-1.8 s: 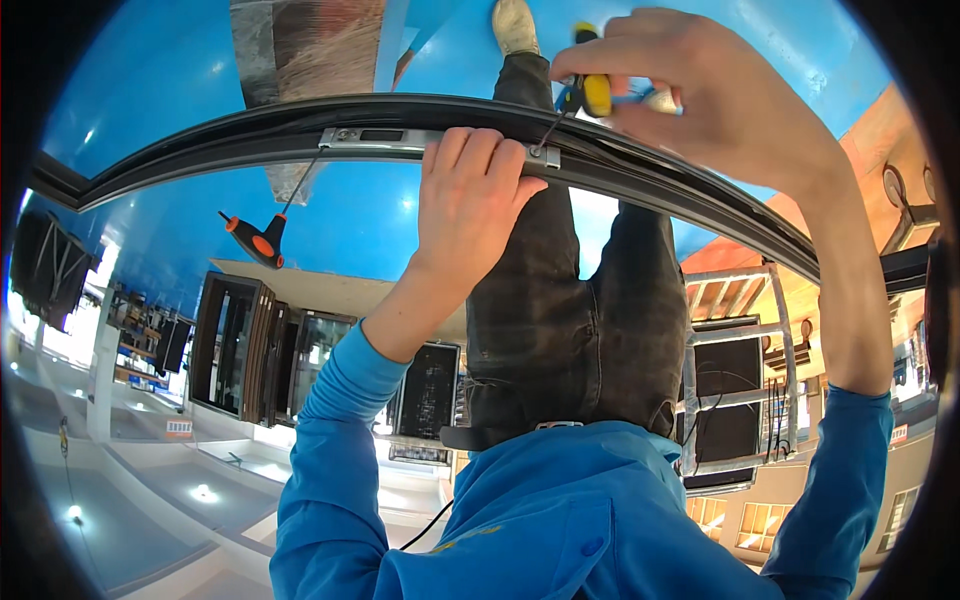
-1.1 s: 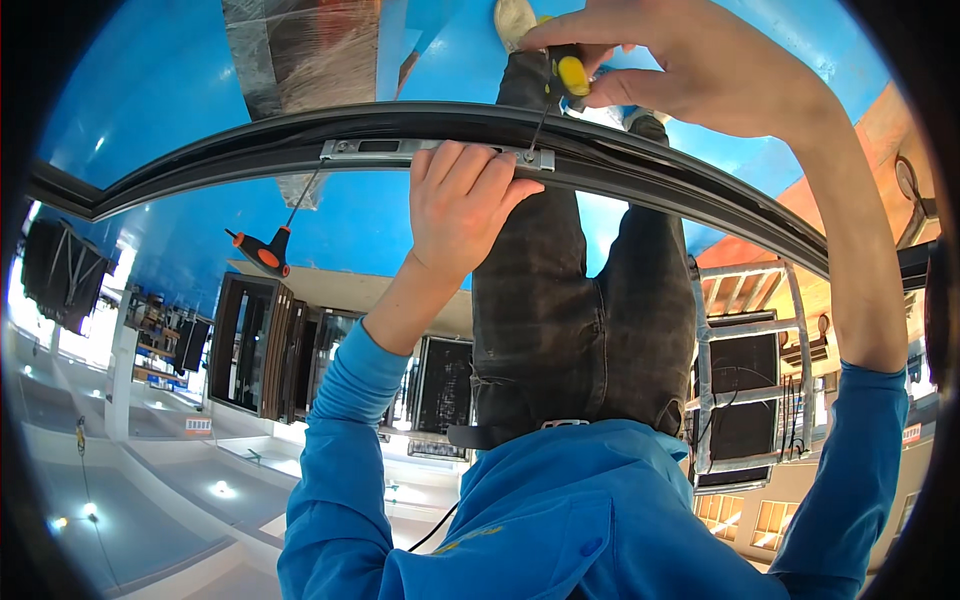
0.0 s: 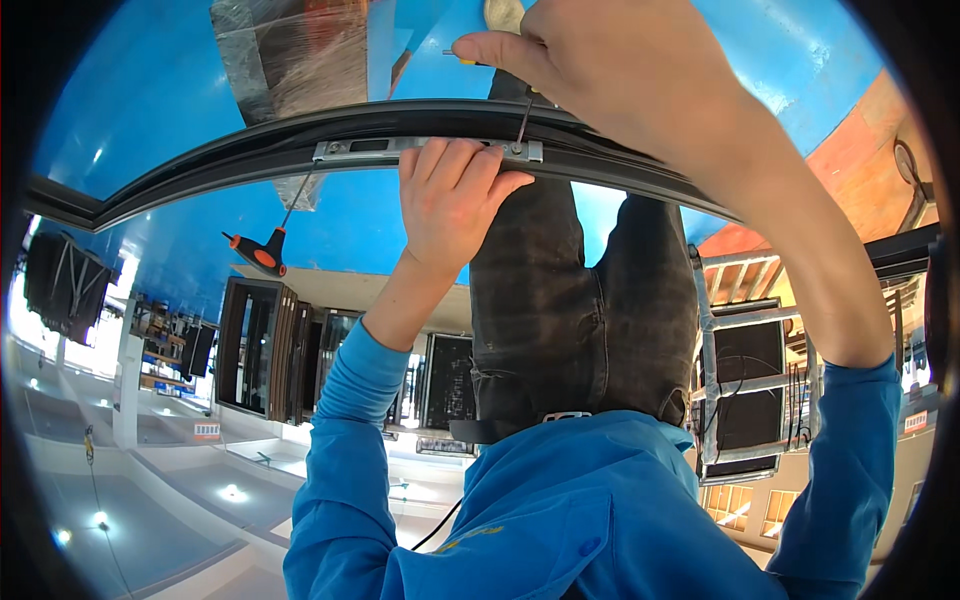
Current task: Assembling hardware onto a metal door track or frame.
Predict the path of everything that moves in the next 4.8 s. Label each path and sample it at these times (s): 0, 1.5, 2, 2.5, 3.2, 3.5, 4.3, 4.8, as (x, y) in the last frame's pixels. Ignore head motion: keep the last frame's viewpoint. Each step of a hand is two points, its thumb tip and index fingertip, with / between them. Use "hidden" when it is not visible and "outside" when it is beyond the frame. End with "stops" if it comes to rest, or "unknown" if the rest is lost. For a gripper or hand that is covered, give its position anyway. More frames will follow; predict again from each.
yellow and black T-handle hex key: (525, 63) (306, 57) (339, 40) (310, 61) (299, 75) (329, 73) (331, 67) (320, 64)
left hand: (520, 173)/(499, 153) (401, 143)/(392, 153) (403, 152)/(395, 155) (402, 151)/(390, 157) (396, 146)/(407, 157) (399, 148)/(408, 161) (396, 147)/(397, 162) (398, 152)/(398, 166)
right hand: (487, 41)/(545, 44) (297, 80)/(321, 80) (331, 67)/(360, 69) (315, 79)/(301, 70) (318, 89)/(290, 85) (340, 60)/(317, 57) (339, 62)/(312, 69) (364, 68)/(283, 94)

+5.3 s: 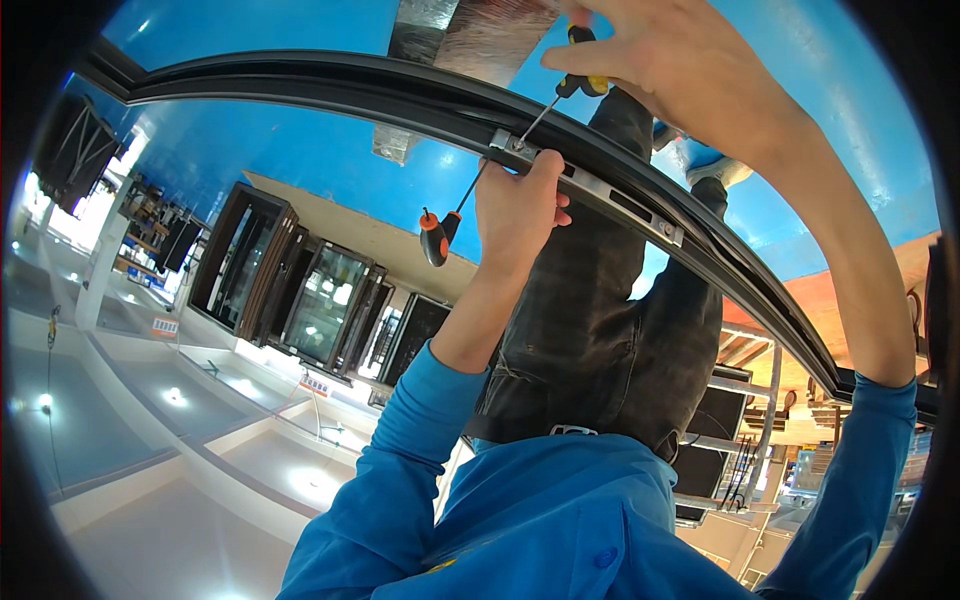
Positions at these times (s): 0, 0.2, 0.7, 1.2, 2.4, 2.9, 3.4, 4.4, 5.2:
yellow and black T-handle hex key: (581, 69) (566, 54) (573, 63) (583, 78) (572, 79) (592, 62) (589, 77) (585, 58) (607, 79)
left hand: (550, 162)/(541, 173) (550, 160)/(553, 175) (548, 163)/(556, 176) (553, 161)/(559, 175) (558, 161)/(555, 174) (556, 162)/(562, 176) (562, 161)/(565, 174) (565, 163)/(569, 179) (572, 165)/(572, 178)
right hand: (613, 83)/(546, 60) (614, 97)/(544, 78) (556, 73)/(492, 39) (573, 84)/(577, 69) (573, 71)/(574, 50) (584, 86)/(578, 73) (600, 125)/(560, 64) (643, 92)/(590, 64) (670, 85)/(627, 42)

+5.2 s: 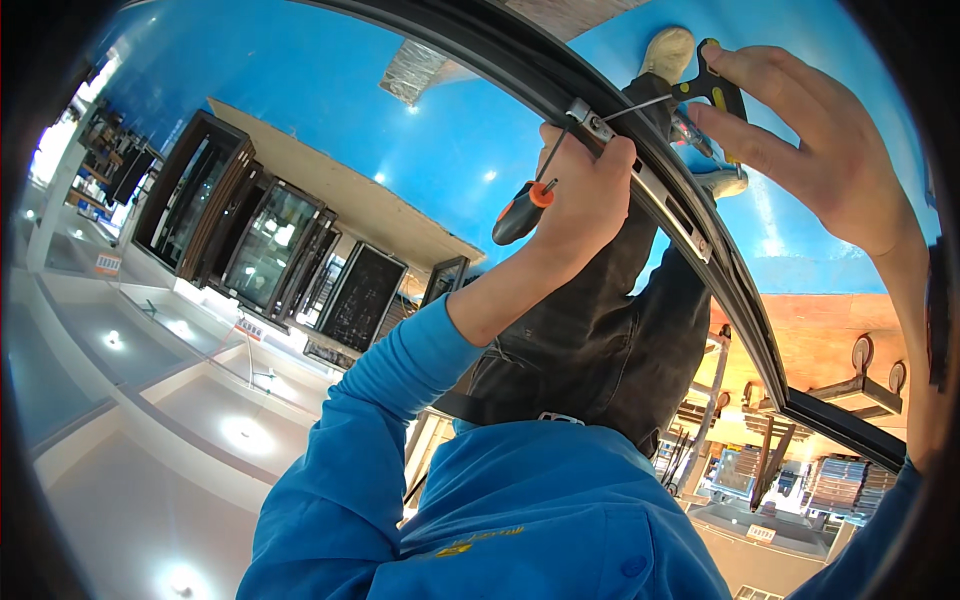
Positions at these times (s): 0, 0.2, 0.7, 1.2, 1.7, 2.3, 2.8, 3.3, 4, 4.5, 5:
yellow and black T-handle hex key: (711, 93) (711, 93) (722, 114) (705, 98) (713, 112) (689, 71) (688, 59) (685, 51) (661, 56) (641, 61) (779, 112)
left hand: (614, 151)/(606, 163) (615, 149)/(603, 160) (615, 148)/(597, 156) (614, 149)/(605, 165) (610, 146)/(597, 158) (607, 146)/(597, 160) (617, 151)/(612, 164) (576, 112)/(599, 135) (573, 96)/(592, 108) (557, 117)/(573, 108) (565, 128)/(564, 102)
right hand: (767, 127)/(747, 73) (733, 91)/(719, 46) (737, 125)/(700, 67) (682, 76)/(678, 56) (724, 108)/(682, 70) (670, 84)/(679, 90) (662, 57)/(674, 74) (694, 42)/(728, 64) outside/(694, 13) (663, 20)/(679, 35) (753, 113)/(738, 102)

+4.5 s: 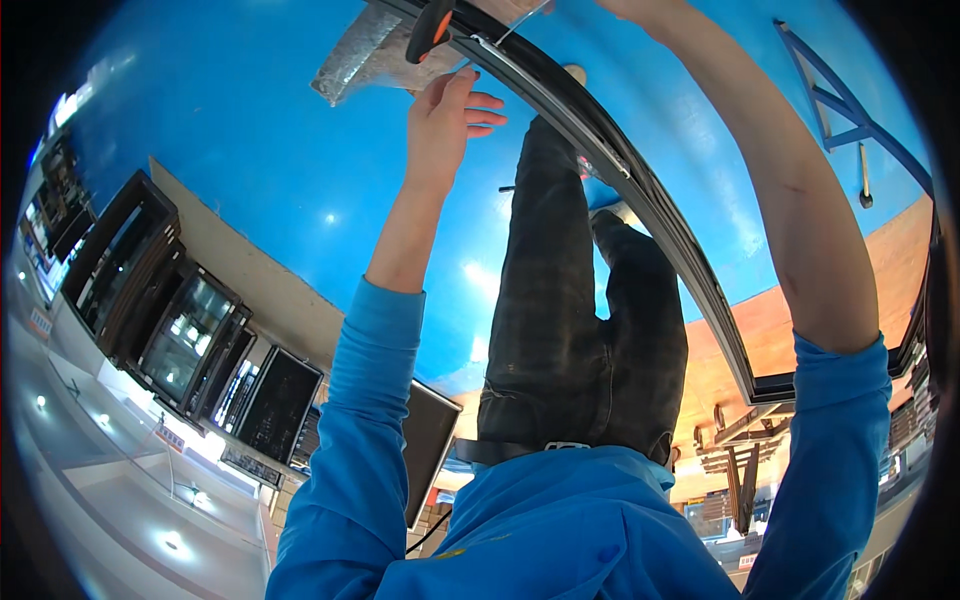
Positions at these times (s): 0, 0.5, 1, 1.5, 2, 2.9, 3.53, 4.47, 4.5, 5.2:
yellow and black T-handle hex key: (533, 12) (651, 37) (659, 96) (622, 79) (553, 113) (477, 126) (510, 147) (528, 152) (520, 150) (559, 180)
left hand: (465, 76)/(479, 82) (473, 79)/(471, 67) (534, 45)/(527, 51) (439, 20)/(432, 8) (466, 41)/(478, 38) (423, 75)/(470, 62) (440, 71)/(496, 54) (450, 42)/(517, 28) (464, 79)/(527, 62) (511, 135)/(543, 117)
right hand: outside (631, 45)/(618, 47) (633, 82)/(626, 83) (587, 76)/(592, 71) (544, 103)/(550, 97) (498, 98)/(500, 82) (534, 127)/(538, 105) (548, 138)/(555, 133) (542, 133)/(550, 127) (577, 171)/(581, 148)

